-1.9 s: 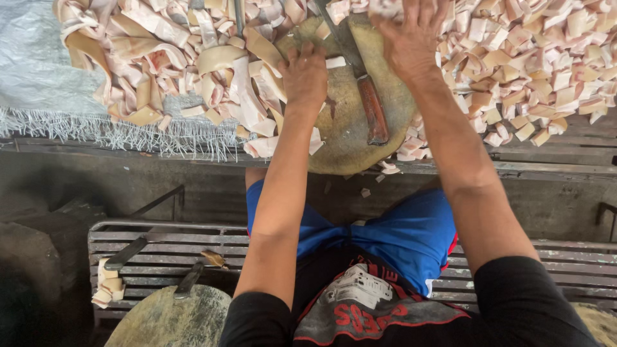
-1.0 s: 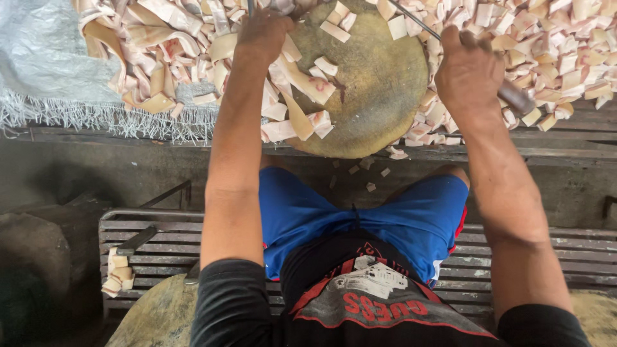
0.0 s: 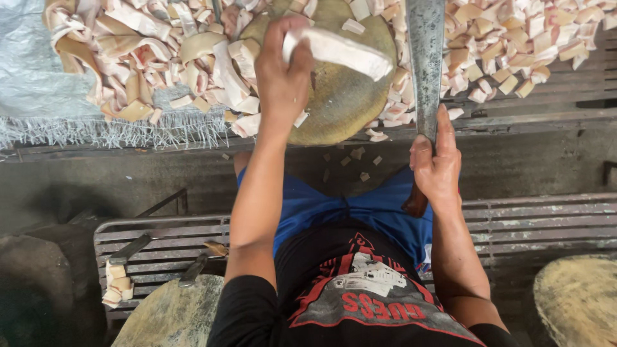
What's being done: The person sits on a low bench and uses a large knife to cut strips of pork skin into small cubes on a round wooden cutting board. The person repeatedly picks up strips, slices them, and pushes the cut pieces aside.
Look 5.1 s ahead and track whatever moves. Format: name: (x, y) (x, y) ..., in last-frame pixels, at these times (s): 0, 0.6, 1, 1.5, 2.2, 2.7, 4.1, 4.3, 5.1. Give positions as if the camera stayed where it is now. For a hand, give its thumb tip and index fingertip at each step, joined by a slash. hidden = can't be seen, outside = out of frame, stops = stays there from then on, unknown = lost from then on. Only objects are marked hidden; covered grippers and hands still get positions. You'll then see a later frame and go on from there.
large knife with wooden handle: (426, 82) (433, 94) (405, 87) (400, 84) (438, 96) (414, 95) (365, 128) (381, 101) (470, 105)
white pork skin strip: (337, 50) (349, 115) (348, 118) (350, 113) (352, 110) (354, 109) hidden hidden hidden
pork skin strip with red marks: (274, 69) (274, 69) (274, 69) (274, 69) (274, 69) (274, 69) (285, 75) (289, 62) (360, 115)
left hand: (303, 47)/(303, 29) (329, 139)/(320, 117) (329, 139)/(325, 120) (329, 136)/(327, 116) (340, 128)/(337, 108) (347, 126)/(343, 105) (269, 77)/(274, 58) (281, 64)/(283, 50) (345, 132)/(338, 112)
right hand: (423, 141)/(441, 108) (435, 163)/(455, 142) (424, 162)/(435, 131) (425, 161)/(433, 132) (427, 167)/(444, 141) (416, 169)/(429, 144) (408, 193)/(407, 166) (414, 168)/(415, 142) (461, 170)/(487, 144)

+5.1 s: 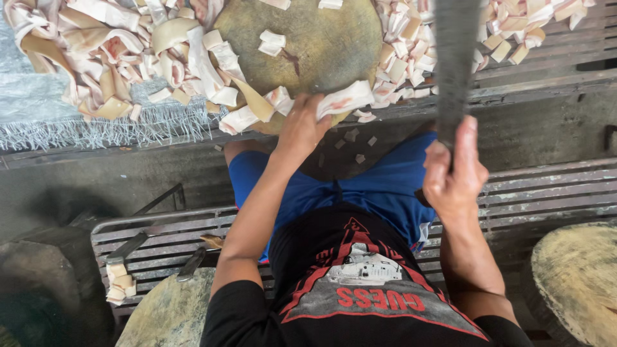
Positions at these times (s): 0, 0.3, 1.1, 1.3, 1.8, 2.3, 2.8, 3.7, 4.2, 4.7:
large knife with wooden handle: (453, 82) (352, 88) (423, 79) (356, 86) (352, 86) (349, 88) (343, 96) (425, 67) (455, 76) (425, 76)
tan pork skin strip: (255, 100) (255, 100) (255, 100) (255, 100) (255, 100) (255, 100) (248, 91) (333, 62) (336, 98) (337, 94)
left hand: (328, 118)/(320, 97) (325, 120)/(314, 103) (337, 108)/(327, 86) (337, 108)/(326, 82) (335, 106)/(328, 87) (337, 103)/(329, 86) (294, 115)/(282, 82) (314, 97)/(316, 58) (314, 115)/(325, 100) (319, 117)/(322, 92)
right hand: (445, 151)/(470, 121) (398, 159)/(396, 126) (420, 154)/(432, 129) (395, 151)/(395, 121) (395, 152)/(395, 123) (394, 159)/(391, 127) (388, 167)/(382, 135) (434, 125)/(444, 95) (443, 143)/(465, 120) (427, 150)/(444, 123)

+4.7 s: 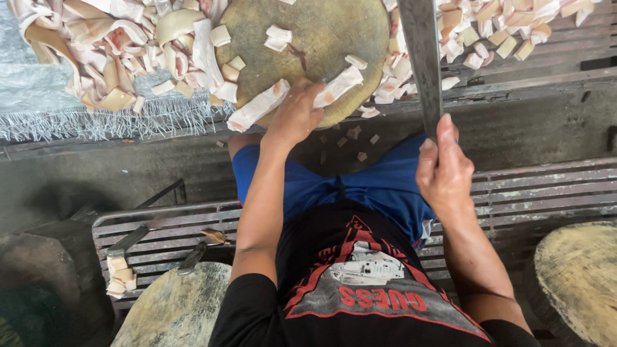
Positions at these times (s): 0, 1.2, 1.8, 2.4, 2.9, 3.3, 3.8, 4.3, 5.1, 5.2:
large knife with wooden handle: (425, 67) (357, 82) (378, 77) (344, 104) (423, 47) (400, 62) (363, 77) (359, 73) (353, 73) (344, 82)
pale pink pork skin strip: (258, 105) (258, 105) (258, 105) (257, 99) (265, 71) (347, 78) (332, 91) (328, 92) (324, 94) (321, 97)
left hand: (318, 111)/(321, 86) (318, 109)/(314, 91) (327, 109)/(317, 91) (270, 111)/(257, 84) (279, 87)/(268, 65) (349, 96)/(350, 64) (310, 110)/(312, 83) (309, 103)/(304, 88) (314, 105)/(309, 92) (313, 104)/(309, 94)
right hand: (427, 144)/(444, 116) (397, 153)/(395, 123) (401, 156)/(408, 129) (391, 175)/(388, 146) (435, 112)/(444, 80) (414, 128)/(422, 100) (401, 154)/(399, 121) (399, 146)/(397, 115) (391, 156)/(388, 124) (390, 158)/(385, 124)

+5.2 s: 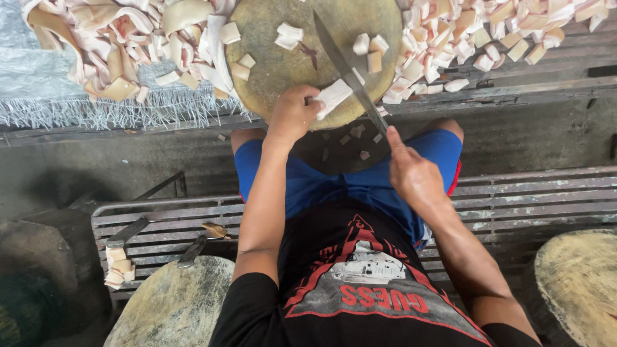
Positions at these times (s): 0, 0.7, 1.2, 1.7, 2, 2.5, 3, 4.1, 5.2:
large knife with wooden handle: (355, 83) (382, 73) (364, 89) (423, 29) (366, 6) outside stops
long pork skin strip: (217, 54) (217, 54) (217, 54) (217, 54) (217, 54) (200, 33) (194, 56) outside (225, 9)
left hand: (322, 105)/(318, 94) (323, 101)/(317, 95) (309, 98)/(301, 89) (331, 102)/(321, 86) (269, 82)/(242, 56) (214, 48)/(194, 38) (196, 73)/(194, 64) (168, 44)/(144, 29) (262, 46)/(225, 8)
right hand: (398, 161)/(395, 128) (409, 161)/(417, 134) (405, 172)/(408, 145) (424, 77)/(427, 41) (376, 41)/(373, 5) (190, 10)/outside (177, 29)/(149, 4) outside outside

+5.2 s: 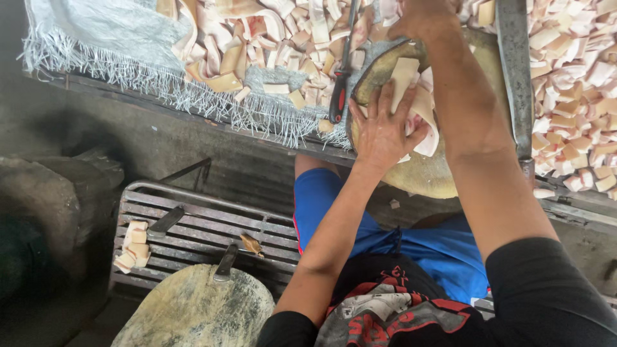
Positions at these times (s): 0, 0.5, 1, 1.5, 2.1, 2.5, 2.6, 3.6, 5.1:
large knife with wooden handle: (519, 82) (519, 82) (519, 82) (519, 82) (519, 82) (519, 82) (519, 82) (536, 147) (562, 197)
long pork skin strip: (403, 79) (405, 72) (403, 75) (396, 96) stops
curled pork skin strip: hidden (381, 23) (426, 68) (434, 87) stops
narrow white pork skin strip: hidden hidden hidden hidden (391, 54) (387, 63) (402, 85) (467, 111) (517, 197)
left hand: (426, 129)/(413, 85) (423, 119)/(389, 70) (422, 120)/(383, 72) (409, 133)/(413, 86) (406, 130)/(413, 81) (412, 130)/(406, 91) (419, 128)/(400, 99) (446, 117)/(443, 91) (478, 198)/(480, 186)
right hand: (391, 35)/(407, 10) (389, 35)/(389, 18) (424, 76)/(425, 62) unknown

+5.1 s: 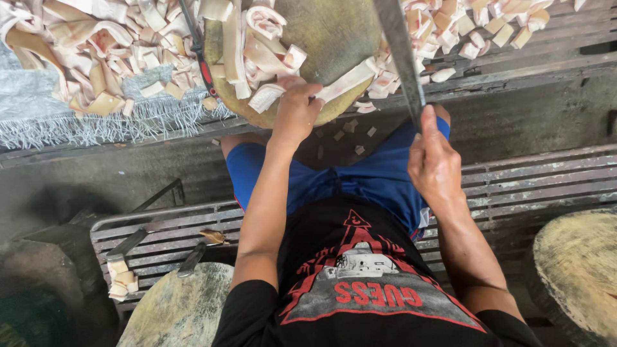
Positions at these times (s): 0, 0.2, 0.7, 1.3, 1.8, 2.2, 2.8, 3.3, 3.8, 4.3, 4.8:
large knife with wooden handle: (405, 63) (365, 70) (361, 70) (370, 75) (404, 54) (397, 61) (426, 53) (381, 57) (368, 60) (367, 71) (372, 66)
short pork skin strip: (268, 96) (268, 96) (268, 96) (262, 93) (284, 87) (325, 75) (351, 77) (350, 77) (346, 73) (346, 78) hidden
left hand: (321, 101)/(319, 89) (321, 99)/(319, 88) (328, 90)/(326, 79) (307, 96)/(299, 74) (281, 102)/(267, 70) (318, 95)/(322, 73) (328, 103)/(324, 82) (329, 95)/(328, 78) (335, 87)/(333, 73) (337, 87)/(334, 73) (299, 78)/(298, 48)
right hand: (416, 140)/(426, 109) (404, 150)/(405, 115) (403, 150)/(401, 117) (401, 159)/(406, 128) (418, 129)/(426, 96) (411, 131)/(421, 99) (428, 139)/(443, 109) (415, 138)/(422, 107) (406, 146)/(403, 113) (404, 151)/(403, 115) (403, 149)/(406, 118)

